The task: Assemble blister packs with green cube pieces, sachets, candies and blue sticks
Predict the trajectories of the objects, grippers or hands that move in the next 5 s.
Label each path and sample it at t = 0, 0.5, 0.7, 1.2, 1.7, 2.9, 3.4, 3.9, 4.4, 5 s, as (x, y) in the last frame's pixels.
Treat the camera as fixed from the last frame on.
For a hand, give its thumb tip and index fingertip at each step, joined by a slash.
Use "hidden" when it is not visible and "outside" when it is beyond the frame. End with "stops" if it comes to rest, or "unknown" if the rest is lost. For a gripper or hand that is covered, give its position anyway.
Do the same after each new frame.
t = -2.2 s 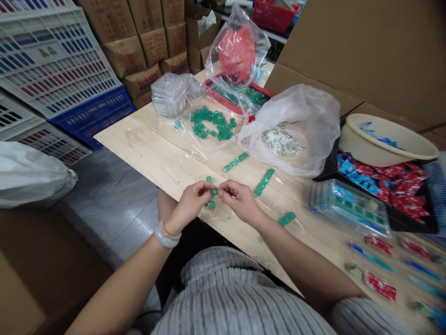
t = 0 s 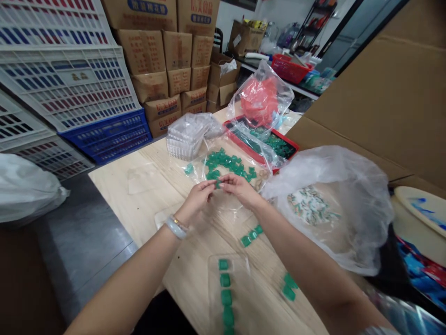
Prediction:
green cube piece: (218, 183) (203, 225) (198, 211) (195, 208) hidden hidden hidden hidden hidden hidden
green cube piece: hidden (194, 240) (189, 233) (177, 216) (187, 213) (221, 203) (225, 204) (223, 200) (218, 209) (187, 211)
left hand: (215, 186)/(219, 184) (199, 221)/(203, 229) (186, 212)/(187, 220) (178, 220)/(183, 209) (182, 221)/(187, 207) (219, 206)/(224, 193) (226, 205)/(226, 200) (218, 202)/(225, 194) (222, 210)/(223, 210) (171, 214)/(177, 210)
right hand: (219, 184)/(219, 181) (202, 231)/(200, 225) (199, 215)/(194, 212) (195, 210)/(194, 210) (188, 218)/(186, 221) (220, 205)/(223, 207) (228, 204)/(233, 206) (223, 205)/(229, 207) (220, 217)/(214, 208) (188, 213)/(187, 213)

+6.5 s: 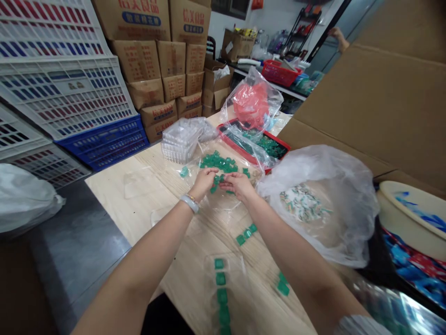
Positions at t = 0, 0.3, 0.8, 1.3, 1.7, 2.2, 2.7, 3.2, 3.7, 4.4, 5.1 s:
green cube piece: (223, 181) (220, 181) (217, 185) (213, 191) (202, 205) (181, 207) (172, 221) hidden hidden hidden hidden
green cube piece: hidden hidden hidden hidden hidden hidden hidden (167, 221) (194, 212) (166, 227) (167, 226)
green cube piece: hidden hidden hidden hidden (198, 215) (176, 220) (153, 225) (165, 214) hidden hidden (152, 227)
left hand: (215, 175)/(220, 173) (220, 180)/(223, 179) (215, 184)/(221, 182) (212, 191)/(217, 190) (204, 202)/(207, 200) (183, 206)/(188, 201) (152, 210)/(155, 209) (155, 202)/(165, 201) (195, 213)/(197, 210) (166, 220)/(168, 227) (152, 232)/(153, 218)
right hand: (223, 178)/(226, 176) (222, 180)/(223, 180) (222, 182)/(219, 182) (219, 192)/(217, 195) (207, 205)/(207, 198) (185, 204)/(190, 202) (173, 222)/(170, 222) (171, 225)/(167, 222) (199, 212)/(198, 214) (170, 232)/(163, 222) (166, 225)/(165, 221)

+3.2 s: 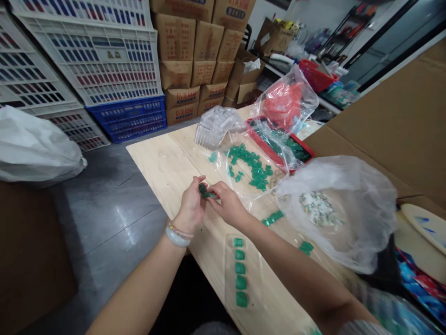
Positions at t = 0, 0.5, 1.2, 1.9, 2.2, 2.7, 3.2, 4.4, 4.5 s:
green cube piece: (207, 194) (233, 190) (213, 196) (201, 199) hidden hidden hidden hidden (200, 198)
green cube piece: (202, 188) hidden hidden (190, 197) (206, 196) (210, 177) (201, 194) (190, 198) (191, 198)
left hand: (197, 175)/(205, 177) (237, 191)/(236, 189) (214, 191)/(211, 198) (193, 201)/(191, 189) (213, 201)/(209, 189) (214, 179)/(213, 175) (204, 196)/(201, 198) (182, 202)/(190, 194) (184, 197)/(189, 190)
right hand: (209, 198)/(205, 194) (237, 191)/(235, 193) (215, 202)/(210, 193) (199, 199)/(198, 195) (208, 196)/(209, 197) (214, 176)/(212, 179) (206, 196)/(206, 197) (188, 205)/(190, 197) (200, 200)/(201, 186)

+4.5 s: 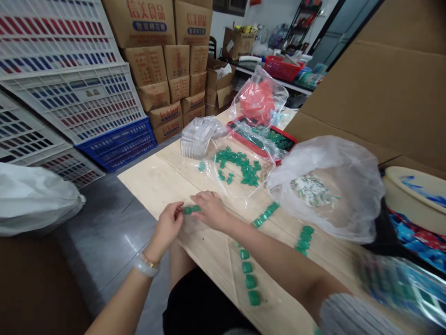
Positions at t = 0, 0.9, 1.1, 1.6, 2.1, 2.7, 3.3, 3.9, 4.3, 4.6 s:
green cube piece: hidden (231, 175) (227, 177) (192, 164) (184, 171) (189, 175) stops
green cube piece: hidden hidden (216, 180) (176, 176) (175, 183) (180, 181) (183, 183) (183, 175) stops
clear plastic blister tray: (162, 176) (162, 176) (162, 176) (162, 176) (162, 176) (162, 176) (162, 176) (162, 176) (176, 183) (179, 184)
left hand: (180, 211)/(184, 203) (228, 175)/(229, 174) (226, 177)/(226, 176) (181, 177)/(181, 170) (173, 186)/(179, 177) (176, 185)/(175, 167) (178, 184)/(177, 170) (172, 188)/(174, 178) (178, 188)/(178, 181) (179, 188)/(179, 180)
right hand: (195, 211)/(194, 197) (234, 173)/(232, 173) (229, 173)/(227, 175) (193, 167)/(189, 165) (184, 169)/(184, 170) (180, 178)/(182, 180) (183, 183)/(182, 182) (182, 173)/(179, 175) (186, 177)/(183, 177) (184, 180)/(183, 175)

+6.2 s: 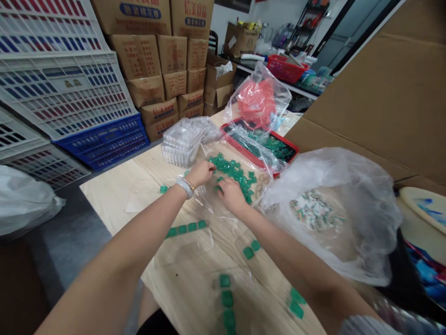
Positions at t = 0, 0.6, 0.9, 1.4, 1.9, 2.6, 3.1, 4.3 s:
green cube piece: hidden (242, 190) (221, 178) (152, 192) (153, 192) stops
green cube piece: hidden hidden (202, 186) (131, 197) (142, 198) (151, 201) (139, 204) (146, 192)
left hand: (212, 172)/(217, 171) (221, 180)/(223, 179) (200, 187)/(205, 184) (128, 199)/(130, 193) (139, 197)/(143, 195) (153, 200)/(151, 207) (138, 204)/(137, 208) (133, 212)/(141, 210)
right hand: (221, 190)/(219, 188) (241, 192)/(241, 189) (225, 181)/(224, 175) (154, 191)/(149, 193) (143, 196)/(137, 196) (146, 200)/(153, 194) (135, 206)/(140, 199) (143, 197)/(145, 189)

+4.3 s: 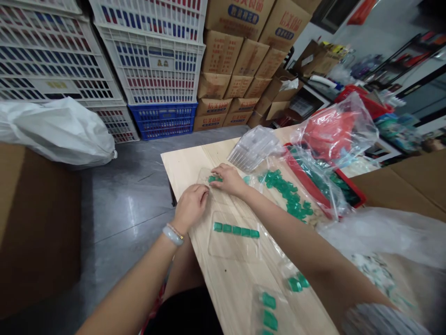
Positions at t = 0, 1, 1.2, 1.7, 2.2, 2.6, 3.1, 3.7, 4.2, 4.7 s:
left hand: (206, 194)/(211, 195) (204, 190)/(206, 190) (198, 184)/(199, 185) (216, 184)/(216, 186) (215, 180)/(215, 181) (336, 189)/(328, 192) (386, 175)/(384, 174) unknown
right hand: (210, 183)/(211, 176) (216, 182)/(214, 175) (217, 195)/(215, 196) (232, 178)/(229, 180) (229, 181)/(229, 182) (345, 189)/(349, 187) (405, 176)/(397, 180) (416, 173)/(412, 163) (323, 181)/(316, 178) (291, 193)/(287, 194)

